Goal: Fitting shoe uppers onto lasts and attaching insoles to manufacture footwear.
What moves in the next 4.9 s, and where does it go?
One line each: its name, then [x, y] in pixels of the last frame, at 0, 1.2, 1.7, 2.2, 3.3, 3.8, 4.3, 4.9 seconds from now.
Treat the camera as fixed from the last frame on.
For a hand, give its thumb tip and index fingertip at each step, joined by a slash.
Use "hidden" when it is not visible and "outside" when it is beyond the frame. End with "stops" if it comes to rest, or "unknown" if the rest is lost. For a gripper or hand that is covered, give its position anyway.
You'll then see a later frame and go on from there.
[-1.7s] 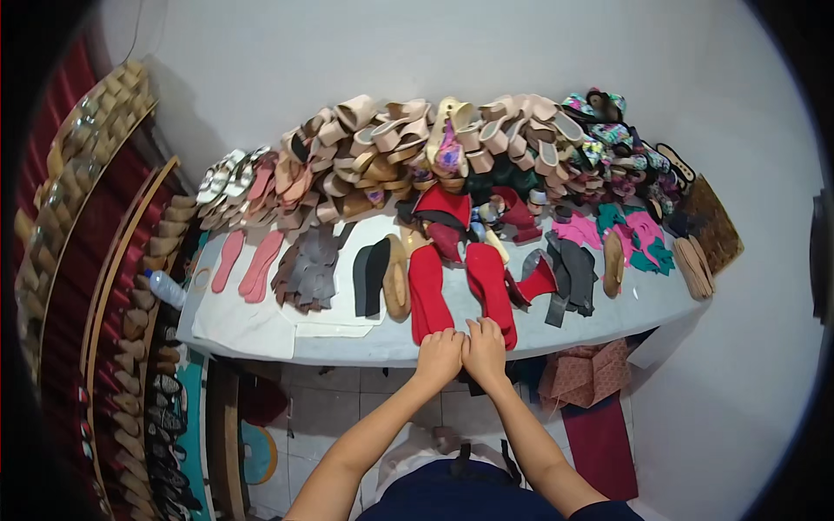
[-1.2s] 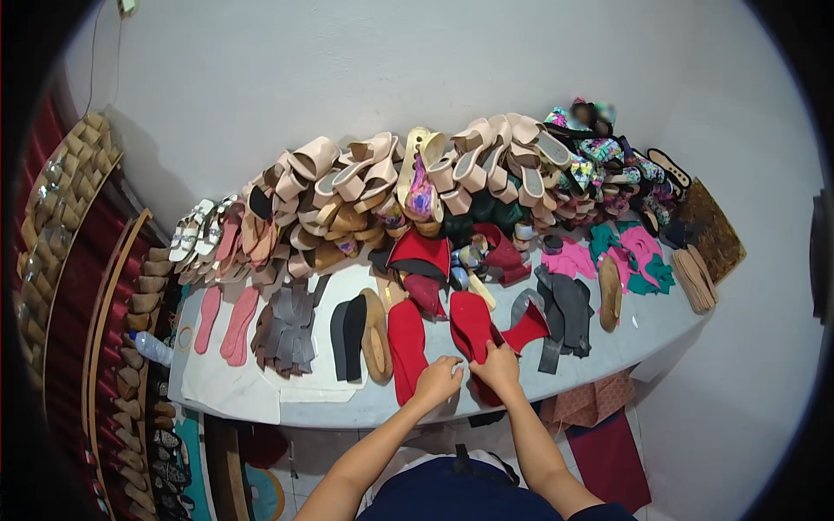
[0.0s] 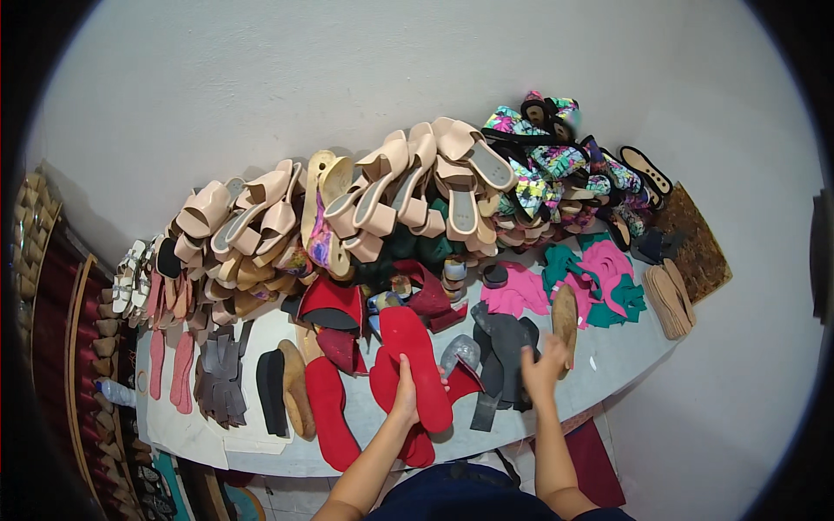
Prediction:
red insole: [416, 367] [475, 386] hidden hidden hidden hidden [495, 353] [494, 356]
wooden shoe last: [564, 326] [484, 371] [418, 399] [416, 410] [485, 409] [505, 411] stops
dark red shoe upper: [460, 382] [460, 382] [460, 382] [444, 347] [485, 379] [510, 380] [503, 383] [503, 384]
left hand: [398, 355]/[436, 366] [463, 369]/[492, 362] [386, 392]/[438, 384] [385, 404]/[433, 398] [467, 398]/[504, 401] [493, 391]/[531, 401] [500, 400]/[524, 401] [500, 404]/[523, 409]
right hand: [526, 351]/[544, 333] [506, 402]/[511, 370] [485, 356]/[481, 347] [467, 316]/[469, 313] [546, 383]/[530, 384] [522, 339]/[504, 340] [507, 341]/[498, 339] [504, 342]/[495, 338]

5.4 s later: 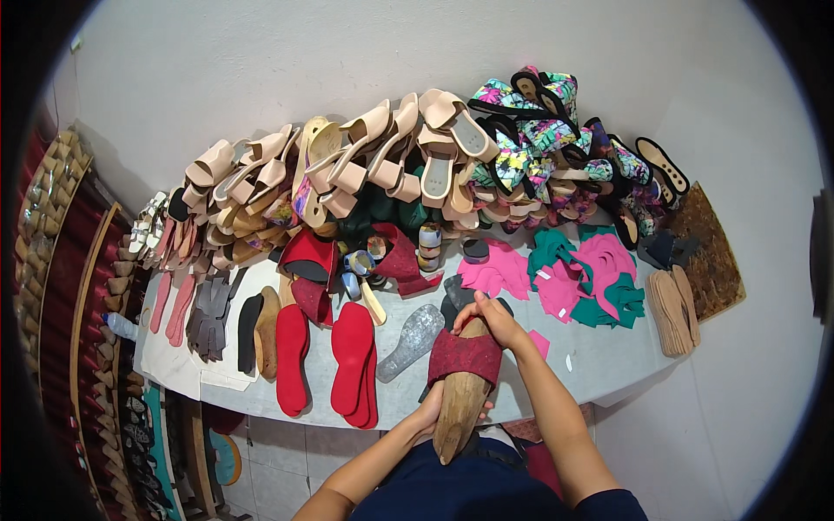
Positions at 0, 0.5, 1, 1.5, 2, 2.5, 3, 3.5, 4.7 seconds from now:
red insole: [456, 327] [455, 322] [452, 324] [450, 326] [452, 322] [448, 320] [449, 314] [449, 303] [465, 305]
wooden shoe last: [463, 391] [458, 388] [463, 390] [458, 390] [459, 390] [458, 387] [459, 381] [457, 371] [464, 369]
dark red shoe upper: [465, 356] [461, 356] [467, 358] [459, 357] [464, 355] [460, 350] [458, 346] [456, 338] [465, 341]
left hand: [455, 372]/[486, 387] [447, 368]/[485, 385] [449, 372]/[485, 388] [440, 372]/[477, 386] [439, 371]/[473, 381] [439, 370]/[472, 378] [441, 367]/[473, 376] [437, 355]/[469, 363] [425, 364]/[432, 357]
right hand: [477, 292]/[458, 326] [485, 331]/[458, 313] [491, 326]/[463, 317] [473, 317]/[463, 313] [493, 327]/[489, 328] [495, 318]/[491, 317] [492, 328]/[485, 317] [494, 323]/[488, 312] [486, 329]/[481, 315]

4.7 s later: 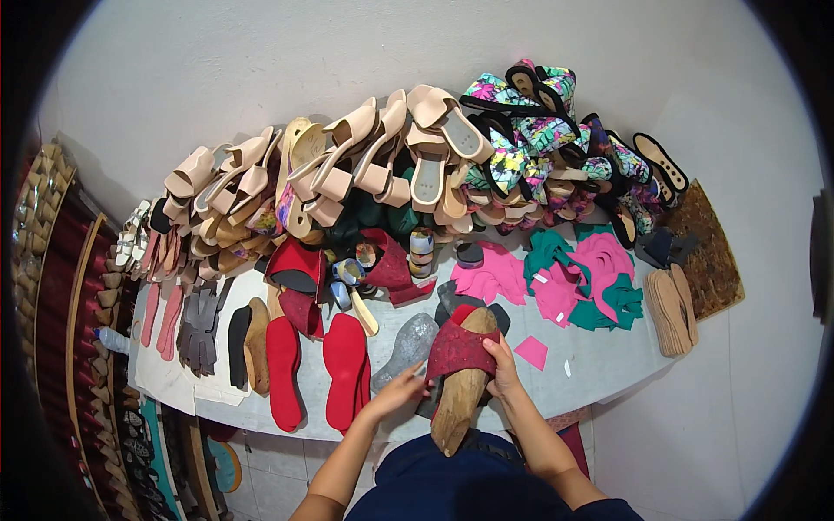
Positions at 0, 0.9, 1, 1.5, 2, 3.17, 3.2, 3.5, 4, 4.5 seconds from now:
red insole: [461, 315] [431, 317] [436, 315] [449, 315] [452, 312] [431, 317] [431, 318] [439, 314] [425, 318] [423, 319]
wooden shoe last: [463, 382] [443, 378] [444, 376] [455, 373] [464, 375] [452, 378] [452, 379] [457, 377] [449, 378] [447, 379]
dark red shoe upper: [463, 352] [443, 348] [444, 345] [452, 341] [459, 344] [444, 350] stops
left hand: [422, 375]/[428, 366] [407, 323]/[431, 313] [409, 342]/[435, 335] [431, 384]/[443, 385] [427, 396]/[431, 392] [414, 351]/[425, 358] [414, 352]/[424, 358] [416, 350]/[417, 346] [411, 348]/[416, 343] [410, 330]/[432, 323]
right hand: [485, 341]/[478, 325] [460, 335]/[464, 318] [465, 335]/[468, 318] [475, 333]/[477, 321] [482, 332]/[483, 316] [465, 337]/[464, 315] [465, 337]/[464, 315] [470, 336]/[471, 309] [459, 338]/[456, 314] [458, 339]/[455, 313]

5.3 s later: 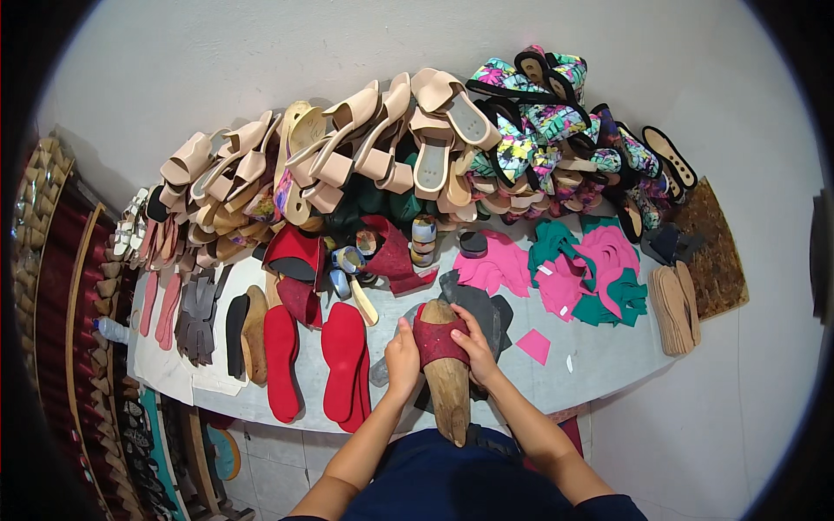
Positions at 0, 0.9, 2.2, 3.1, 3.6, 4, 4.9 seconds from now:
red insole: [420, 313] [408, 323] hidden hidden [402, 322] [412, 320] [417, 317]
left hand: [410, 323]/[419, 328] [420, 327]/[422, 318] [407, 324]/[415, 323] [410, 324]/[416, 320] [415, 325]/[418, 319] [423, 323]/[426, 317] [430, 323]/[431, 315]
right hand: [454, 332]/[451, 306] [467, 325]/[458, 320] [474, 324]/[445, 316] [462, 361]/[457, 349] [462, 360]/[453, 354] [469, 360]/[459, 352] [454, 323]/[448, 315]

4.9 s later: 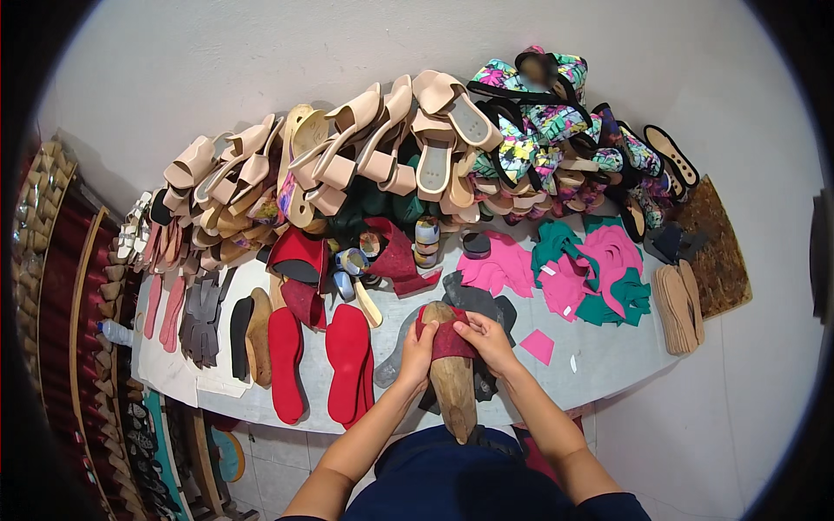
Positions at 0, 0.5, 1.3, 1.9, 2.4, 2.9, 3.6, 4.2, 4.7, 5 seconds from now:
red insole: [421, 318] [425, 318] [436, 313] [437, 346] [438, 376] [445, 374] [449, 385] [453, 379] stops
wooden shoe last: [451, 371] [454, 372] [460, 370] [453, 372] [425, 403] [429, 398] [431, 400] [432, 395] stops
dark red shoe upper: [451, 340] [454, 338] [454, 337] [450, 333] [419, 354] [424, 352] [432, 354] [439, 350] [446, 352] [446, 351]
right hand: [458, 324]/[452, 315] [474, 320]/[456, 318] [483, 317]/[453, 318] [452, 335]/[450, 322] [484, 310]/[470, 303] [459, 307]/[458, 296] [441, 296]/[451, 276] [468, 289]/[476, 273] [478, 276]/[491, 260] [496, 272]/[503, 266]

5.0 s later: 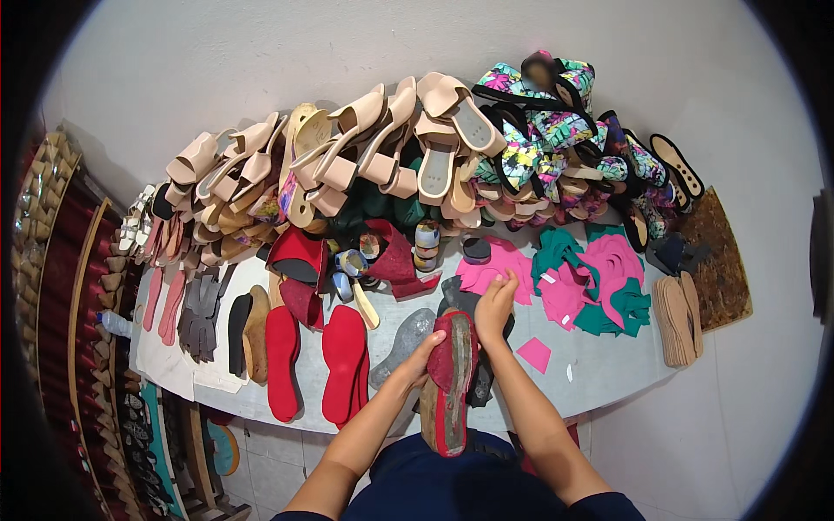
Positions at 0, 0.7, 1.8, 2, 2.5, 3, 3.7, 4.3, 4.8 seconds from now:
red insole: [453, 383] [401, 362] [380, 324] [359, 330] [374, 356] [381, 361] [346, 352] [353, 351] [370, 359]
wooden shoe last: [431, 401] [400, 386] [438, 365] [490, 357] [549, 303] [542, 302] stops
dark red shoe upper: [442, 356] [375, 344] [338, 319] [320, 323] [343, 339] [354, 340] [316, 338] [327, 333] [344, 340]
dark gray outsole: [403, 344] [403, 344] [403, 344] [403, 344] [403, 344] [403, 344] [408, 341] [419, 316] [423, 309]
left hand: [442, 330]/[465, 334] [353, 323]/[386, 316] [309, 313]/[338, 294] [294, 314]/[326, 290] [315, 329]/[351, 308] [329, 323]/[367, 304] [289, 325]/[318, 304] [298, 320]/[332, 300] [318, 319]/[358, 302]
right hand: [494, 278]/[503, 272] [422, 418]/[438, 361] [469, 383]/[490, 352] [521, 368]/[539, 341] [550, 348]/[560, 330] [534, 342]/[546, 326] [427, 329]/[438, 310] [435, 296]/[446, 289] [450, 273]/[444, 267]

